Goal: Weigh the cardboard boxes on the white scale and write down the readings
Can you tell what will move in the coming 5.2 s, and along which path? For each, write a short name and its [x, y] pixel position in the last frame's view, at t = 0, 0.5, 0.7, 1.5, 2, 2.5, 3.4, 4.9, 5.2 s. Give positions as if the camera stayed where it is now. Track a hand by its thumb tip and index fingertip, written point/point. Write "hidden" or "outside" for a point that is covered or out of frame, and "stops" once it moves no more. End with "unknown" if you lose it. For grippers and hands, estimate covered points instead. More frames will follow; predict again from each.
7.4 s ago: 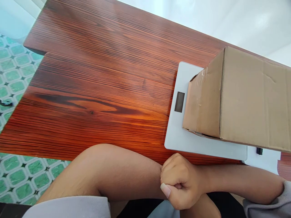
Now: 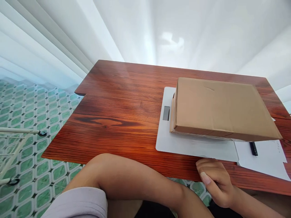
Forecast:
brown cardboard box: [221, 109] [221, 109] [221, 109] [221, 109] [221, 109] [217, 111] [219, 113] [144, 85] [121, 90]
right hand: [200, 175]/[217, 188] [225, 186]/[253, 209] [246, 180]/[282, 210] outside [288, 123]/[271, 103] [263, 122]/[251, 104] [262, 126]/[255, 105] [188, 90]/[189, 65] [154, 92]/[159, 70]

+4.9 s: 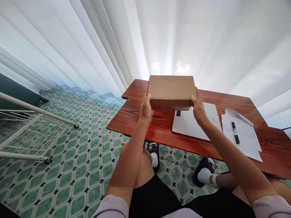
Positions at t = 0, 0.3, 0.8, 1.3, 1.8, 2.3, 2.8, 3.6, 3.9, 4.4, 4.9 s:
brown cardboard box: [171, 92] [159, 94] [156, 99] [157, 101] [156, 102] [156, 102] [151, 102] stops
black pen: [236, 133] [236, 133] [236, 133] [236, 133] [236, 133] [236, 133] [236, 133] [236, 133] [236, 133] [233, 129] [259, 131]
left hand: [149, 94]/[152, 85] [137, 93]/[138, 87] [137, 98]/[136, 93] [138, 101]/[137, 96] [138, 101]/[137, 97] [137, 101]/[133, 90] [174, 111]/[180, 103] [217, 157]/[227, 158] [239, 169]/[246, 171] [244, 166]/[250, 166] [244, 167]/[250, 167]
right hand: [192, 94]/[193, 85] [176, 95]/[178, 86] [171, 99]/[172, 92] [171, 101]/[172, 94] [172, 102]/[174, 95] [171, 102]/[176, 95] [196, 108]/[190, 112] [241, 121]/[246, 129] [241, 125]/[246, 128] [233, 130]/[230, 126] [247, 121]/[242, 126]

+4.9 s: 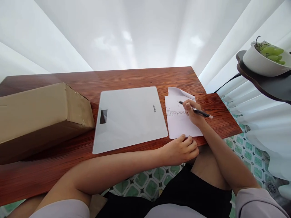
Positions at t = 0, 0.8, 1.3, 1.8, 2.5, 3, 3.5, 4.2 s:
black pen: [196, 110] [192, 112] [194, 112] [194, 112] [193, 111] [194, 112] [184, 117] [180, 119]
right hand: [184, 103]/[183, 107] [177, 109]/[182, 115] [178, 109]/[182, 116] [178, 109]/[182, 116] [178, 109]/[182, 116] [178, 109]/[182, 116] [183, 107]/[176, 102] [182, 107]/[174, 102]

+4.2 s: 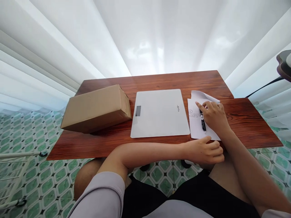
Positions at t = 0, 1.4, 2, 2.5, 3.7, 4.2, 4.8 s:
brown cardboard box: [96, 109] [96, 109] [100, 109] [97, 110] [89, 102] [118, 90] [157, 96]
left hand: [216, 155]/[218, 155] [58, 119]/[49, 105] [65, 117]/[66, 109] [69, 119]/[67, 109] [57, 120]/[47, 107] [86, 105]/[77, 90] [129, 104]/[122, 90]
right hand: [204, 109]/[196, 103] [142, 107]/[138, 102] [119, 100]/[127, 93] [116, 104]/[117, 97] [115, 99]/[113, 87] [148, 91]/[143, 78] [185, 99]/[176, 90]

